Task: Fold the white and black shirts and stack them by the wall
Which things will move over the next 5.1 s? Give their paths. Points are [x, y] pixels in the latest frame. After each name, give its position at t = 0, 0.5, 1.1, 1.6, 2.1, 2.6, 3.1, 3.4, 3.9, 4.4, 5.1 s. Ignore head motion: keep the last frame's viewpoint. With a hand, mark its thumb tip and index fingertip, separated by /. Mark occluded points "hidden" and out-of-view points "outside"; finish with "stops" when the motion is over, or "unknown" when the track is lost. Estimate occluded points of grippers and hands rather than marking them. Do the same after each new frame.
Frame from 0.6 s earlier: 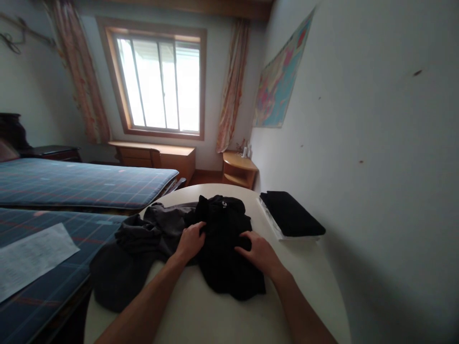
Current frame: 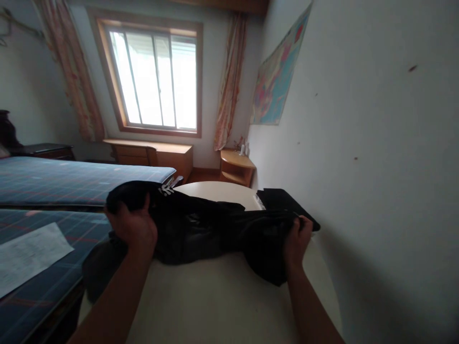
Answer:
black Nike T-shirt: [251, 235] [256, 236] [238, 236] [249, 235] [237, 238] [236, 236] [228, 273] [243, 284] [237, 275] [239, 282] [236, 279]
bundle of gray and dark clothes: [147, 227] [142, 232] [135, 233] [159, 196] [159, 204] [159, 213] [164, 218] stops
left hand: [124, 202]/[109, 190] [180, 212]/[180, 206] [180, 220]/[184, 208] [147, 180]/[151, 170] unknown
right hand: [296, 218]/[295, 217] [305, 218]/[306, 216] [238, 241]/[240, 229] [254, 227]/[257, 224] [241, 240]/[245, 217] [253, 248]/[244, 228] [255, 233]/[253, 218] [245, 228]/[240, 227] [265, 223]/[259, 213] [258, 222]/[256, 221] [253, 243]/[247, 218]

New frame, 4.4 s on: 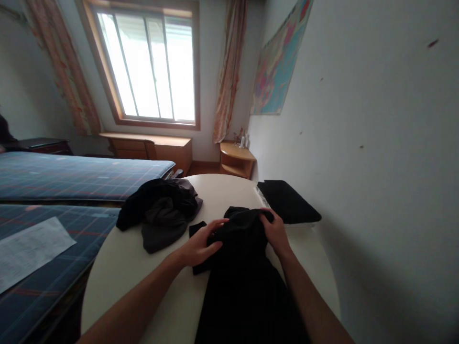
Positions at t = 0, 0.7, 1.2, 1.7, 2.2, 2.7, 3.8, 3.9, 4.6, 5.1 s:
black Nike T-shirt: [240, 272] [237, 269] [237, 269] [236, 265] [237, 267] [246, 272] [228, 288] [222, 287] [220, 277] [232, 274]
left hand: [222, 243]/[229, 221] [187, 204]/[189, 201] [181, 209]/[187, 203] [189, 204]/[191, 208] [185, 208]/[189, 206] [231, 282]/[234, 269] [216, 235]/[217, 232] [206, 225]/[207, 224] [192, 209]/[189, 207] [214, 239]/[213, 208]
right hand: [259, 213]/[257, 212] [254, 235]/[248, 210] [252, 225]/[247, 219] [273, 206]/[269, 208] [264, 211]/[265, 207] [283, 206]/[279, 203] [236, 243]/[232, 225] [240, 252]/[235, 231] [241, 228]/[241, 233] [245, 238]/[242, 213]

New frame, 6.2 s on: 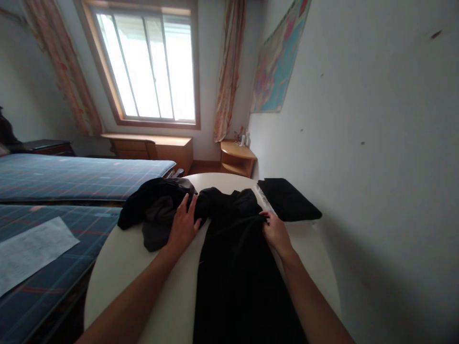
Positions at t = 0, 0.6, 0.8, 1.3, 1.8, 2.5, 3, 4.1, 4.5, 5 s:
black Nike T-shirt: [237, 260] [243, 258] [238, 254] [238, 260] [243, 249] [236, 249] [239, 247] [242, 254] [249, 249] [255, 245]
left hand: [199, 217]/[198, 197] [212, 235]/[219, 224] [204, 213]/[204, 208] [226, 247]/[230, 219] [221, 246]/[227, 236] [212, 230]/[217, 226] [219, 234]/[220, 215] [229, 247]/[230, 225] [222, 229]/[221, 210] [206, 227]/[209, 209]
right hand: [265, 221]/[258, 215] [265, 219]/[258, 214] [273, 211]/[269, 205] [238, 232]/[239, 218] [271, 214]/[265, 211] [232, 234]/[231, 215] [244, 223]/[241, 221] [233, 230]/[235, 232] [240, 218]/[237, 216] [253, 211]/[253, 207]

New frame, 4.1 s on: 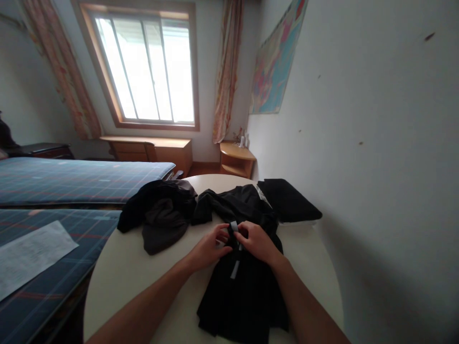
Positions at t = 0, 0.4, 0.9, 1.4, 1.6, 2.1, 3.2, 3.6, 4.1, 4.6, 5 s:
black Nike T-shirt: [242, 256] [250, 250] [256, 246] [253, 243] [251, 248] [242, 263] [237, 266] [226, 266] [226, 266] [231, 267] [230, 259]
left hand: [229, 249]/[230, 227] [222, 231]/[221, 212] [206, 229]/[209, 211] [195, 213]/[197, 210] [189, 205]/[190, 202] [205, 237]/[215, 209] [207, 228]/[211, 214] [195, 220]/[192, 220] [195, 219]/[196, 214] [222, 225]/[227, 221] [190, 180]/[184, 166]
right hand: [234, 231]/[235, 233] [240, 219]/[237, 217] [253, 213]/[253, 209] [253, 218]/[252, 218] [243, 223]/[239, 216] [238, 246]/[234, 230] [258, 208]/[259, 201] [238, 241]/[238, 220] [246, 238]/[245, 222] [243, 241]/[241, 224] [245, 233]/[242, 219]

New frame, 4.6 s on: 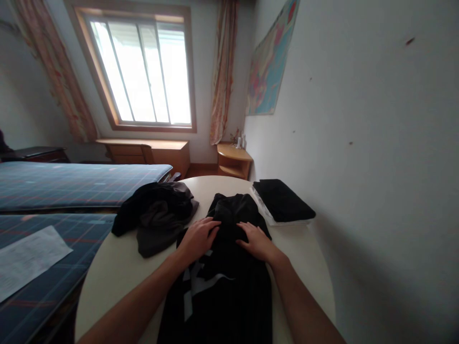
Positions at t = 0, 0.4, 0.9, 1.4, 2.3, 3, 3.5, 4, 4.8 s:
black Nike T-shirt: [226, 268] [225, 260] [224, 259] [217, 259] [224, 248] [221, 235] [215, 239] [213, 238] [212, 237]
left hand: [217, 226]/[221, 222] [185, 182]/[178, 169] [190, 232]/[200, 217] [179, 223]/[175, 214] [184, 218]/[177, 212] [183, 213]/[175, 202] [165, 206]/[161, 205] [156, 205]/[154, 205] [167, 218]/[169, 198]
right hand: [238, 242]/[236, 225] [241, 234]/[237, 220] [249, 230]/[253, 221] [254, 230]/[261, 239] [255, 231]/[257, 232] [263, 207]/[266, 205] [267, 207]/[269, 204] [280, 205]/[278, 206] [263, 226]/[260, 212]

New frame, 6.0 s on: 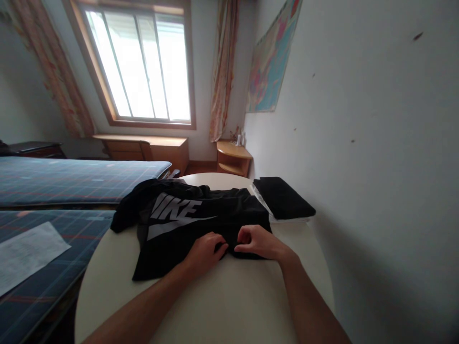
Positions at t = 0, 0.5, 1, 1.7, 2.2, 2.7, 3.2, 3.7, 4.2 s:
black Nike T-shirt: [208, 227] [208, 227] [208, 233] [222, 268] [221, 275] [219, 271] [225, 267] stops
left hand: [226, 244]/[226, 248] [226, 251]/[232, 241] [228, 273]/[237, 249] [216, 292]/[220, 257] [220, 265]/[227, 240] [222, 241]/[221, 227] [211, 235]/[205, 223] [222, 246]/[225, 230] [224, 247]/[225, 229]
right hand: [236, 251]/[239, 245] [240, 239]/[239, 240] [242, 237]/[243, 237] [261, 308]/[257, 276] [247, 266]/[244, 242] [235, 234]/[248, 225] [277, 211]/[270, 204] [262, 221]/[262, 218] [253, 215]/[248, 208]

